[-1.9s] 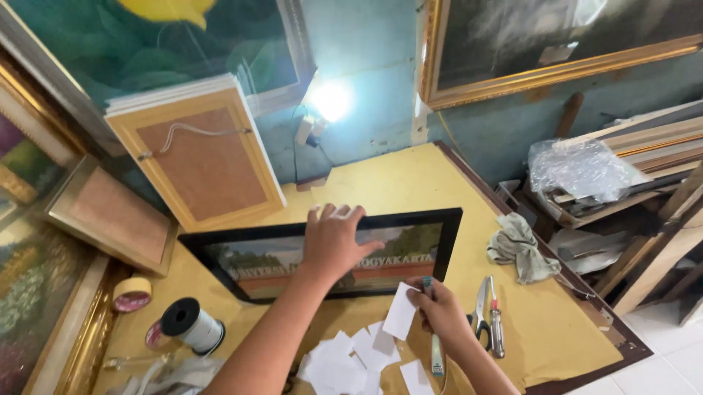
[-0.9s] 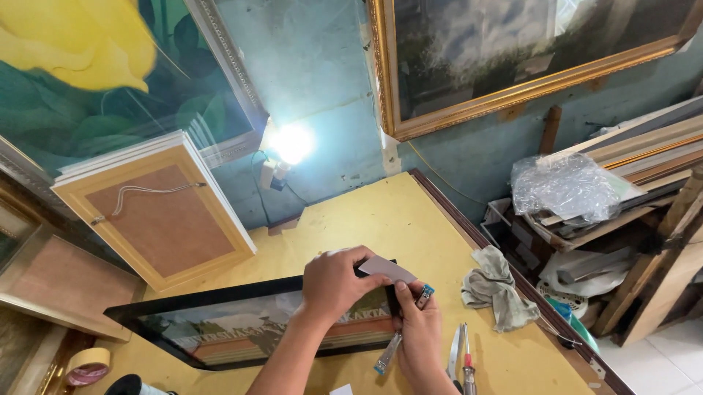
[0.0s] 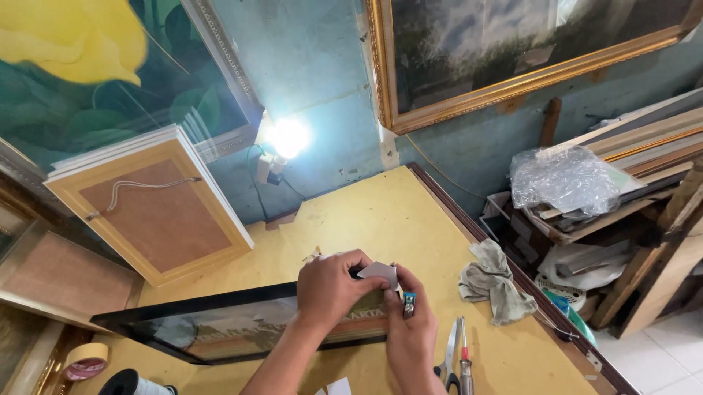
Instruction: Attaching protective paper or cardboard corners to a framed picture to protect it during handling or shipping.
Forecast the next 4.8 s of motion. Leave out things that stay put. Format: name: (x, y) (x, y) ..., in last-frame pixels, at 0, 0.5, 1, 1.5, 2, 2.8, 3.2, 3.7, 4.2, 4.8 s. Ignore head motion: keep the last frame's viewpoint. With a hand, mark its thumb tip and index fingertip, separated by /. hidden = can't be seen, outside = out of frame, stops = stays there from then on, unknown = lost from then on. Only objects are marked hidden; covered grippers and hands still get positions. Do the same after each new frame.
black-framed photo: (250, 324) (223, 371) outside stops
metal stapler with blue tip: (409, 308) (433, 340) (431, 394) outside outside outside (424, 394) (425, 388) outside outside
white paper corner piece: (379, 273) (388, 336) outside outside outside outside stops
left hand: (390, 280)/(367, 279) (397, 346)/(399, 324) outside/(392, 393) outside outside outside outside outside outside outside
right hand: (391, 293)/(395, 270) (400, 344)/(404, 316) outside/(406, 353) outside/(409, 374) outside/(404, 386) outside/(409, 378) outside/(402, 373) outside/(406, 372) outside/(391, 379) outside/(390, 389)

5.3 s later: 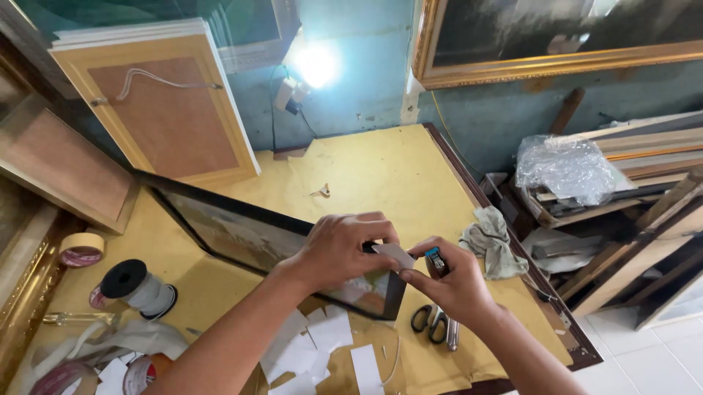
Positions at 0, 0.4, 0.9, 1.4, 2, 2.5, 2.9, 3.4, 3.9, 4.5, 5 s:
black-framed photo: (275, 247) (274, 230) (277, 232) (278, 234) (269, 238) (225, 265) (232, 301) (224, 304) (224, 301) (215, 296) (212, 295)
metal stapler with blue tip: (437, 266) (437, 253) (445, 250) (440, 239) (417, 256) (426, 296) (373, 336) (349, 357) (357, 348) (332, 353) (327, 353)
white paper corner piece: (394, 256) (403, 236) (404, 232) (403, 233) (400, 244) (377, 317) (354, 364) (345, 378) (344, 375) (333, 373) (331, 371)
left hand: (400, 262)/(386, 251) (407, 233)/(387, 235) (404, 229)/(387, 225) (403, 229)/(383, 222) (398, 243)/(389, 239) (366, 315)/(366, 305) (340, 370)/(341, 348) (332, 384)/(331, 362) (330, 383)/(332, 358) (320, 382)/(309, 336) (313, 388)/(322, 329)
right hand: (403, 273)/(413, 260) (404, 253)/(412, 245) (426, 234)/(416, 241) (419, 232)/(427, 242) (393, 252)/(400, 248) (413, 268)/(399, 257) (368, 378)/(363, 321) (352, 383)/(337, 344) outside/(337, 345) (331, 391)/(314, 335) (333, 377)/(314, 343)

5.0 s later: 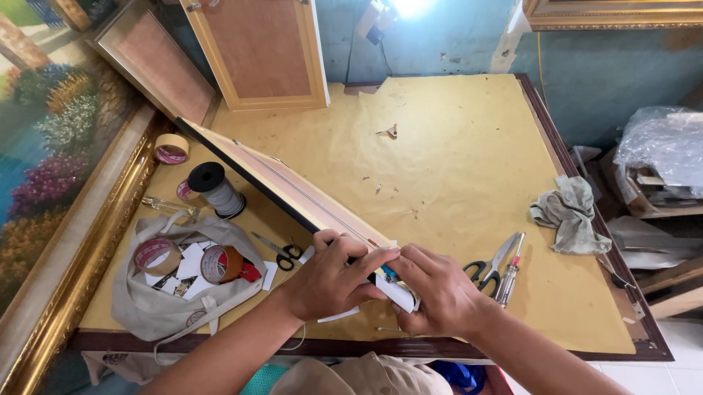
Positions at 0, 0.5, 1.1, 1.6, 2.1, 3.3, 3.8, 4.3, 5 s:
black-framed photo: (297, 197) (290, 181) (381, 173) (440, 144) (366, 97) (321, 171) (345, 123) (374, 84) (374, 81)
metal stapler with blue tip: (394, 275) (412, 254) (542, 190) (506, 195) (487, 198) hidden (505, 192) (514, 89) (473, 91)
white paper corner piece: (397, 292) (409, 269) (514, 171) (392, 87) outside (217, 174) (201, 21) outside outside
white paper corner piece: hidden hidden hidden hidden hidden hidden (491, 131) (514, 1) outside
left hand: (379, 301)/(393, 253) (392, 272)/(399, 225) (268, 103)/(216, 100) (395, 33)/outside (416, 32)/outside (355, 188)/(354, 194) (396, 80)/(401, 40) (513, 36)/outside (504, 15)/outside
right hand: (397, 298)/(383, 264) (398, 270)/(397, 246) (519, 161)/(520, 153) unknown

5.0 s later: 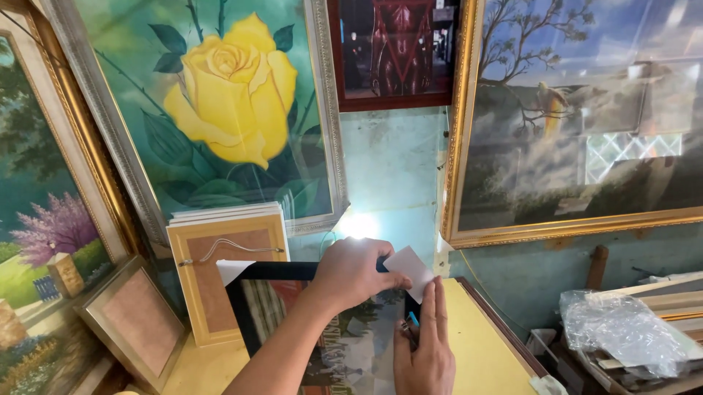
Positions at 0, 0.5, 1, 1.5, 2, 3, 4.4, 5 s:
black-framed photo: (335, 335) (323, 377) outside outside outside outside outside outside
metal stapler with blue tip: (411, 329) (458, 363) outside outside outside outside outside outside
white paper corner piece: (233, 270) (199, 308) outside outside outside outside outside outside
white paper corner piece: (410, 271) (416, 308) outside outside outside outside outside outside
left hand: (415, 283)/(374, 274) (416, 323)/(412, 291) outside outside outside outside outside outside
right hand: (401, 327)/(432, 284) (424, 335)/(428, 308) outside outside outside outside outside outside

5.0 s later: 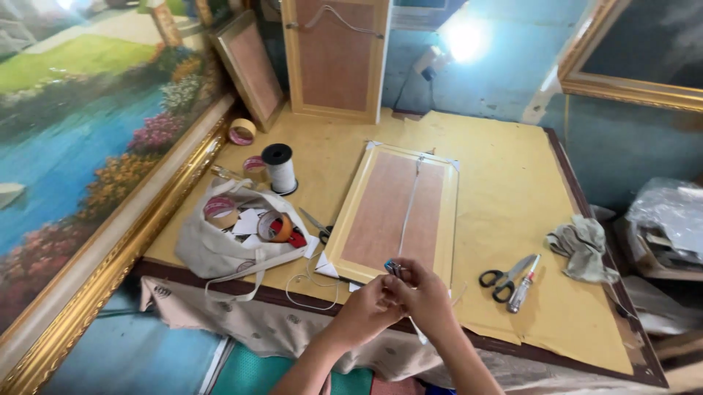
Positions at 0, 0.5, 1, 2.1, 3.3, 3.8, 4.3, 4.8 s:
metal stapler with blue tip: (401, 287) (295, 278) (225, 223) (222, 206) (226, 212) (219, 210) (217, 206) (207, 223)
left hand: (412, 306)/(408, 293) (303, 286)/(290, 296) (232, 237)/(218, 243) (224, 201)/(215, 200) (227, 212)/(222, 209) (223, 205)/(214, 203) (226, 212)/(216, 207) (217, 230)/(227, 223)
right hand: (389, 280)/(390, 266) (306, 271)/(301, 266) (239, 220)/(239, 220) (242, 189)/(237, 184) (238, 196)/(232, 193) (243, 207)/(236, 200) (234, 200)/(231, 190) (260, 235)/(246, 218)

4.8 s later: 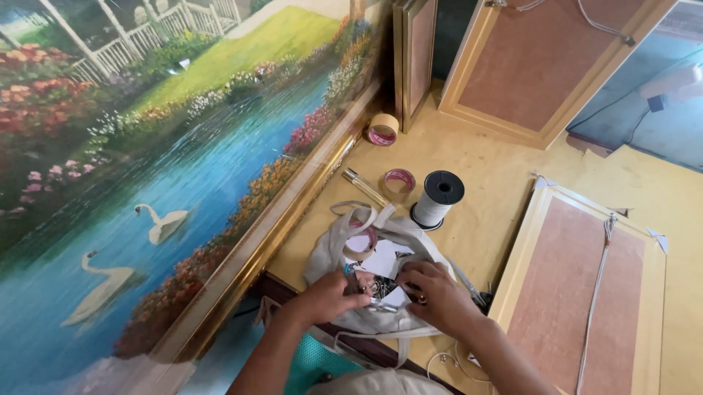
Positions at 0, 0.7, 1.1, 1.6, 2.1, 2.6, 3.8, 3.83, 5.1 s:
metal stapler with blue tip: (354, 279) (335, 311) (336, 318) (334, 314) (326, 309) (343, 273) (355, 262) (356, 263) (515, 364)
brown tape roll on red dispenser: hidden (413, 246) (422, 249) (431, 246) stops
tan tape roll with pink core: (359, 242) (359, 242) (385, 243) stops
left hand: (370, 299)/(373, 280) (347, 325)/(346, 325) (335, 326)/(334, 325) (331, 319)/(332, 318) (326, 312)/(332, 309) (337, 281)/(336, 276) (358, 269)/(346, 261) (359, 270)/(348, 263) outside/(522, 327)
right hand: (412, 308)/(399, 281) (368, 294)/(361, 289) (376, 282)/(374, 277) (388, 276)/(379, 261) (357, 300)/(358, 293) (380, 270)/(380, 261) (390, 276)/(395, 268) (390, 277)/(396, 268) (516, 353)/(501, 342)

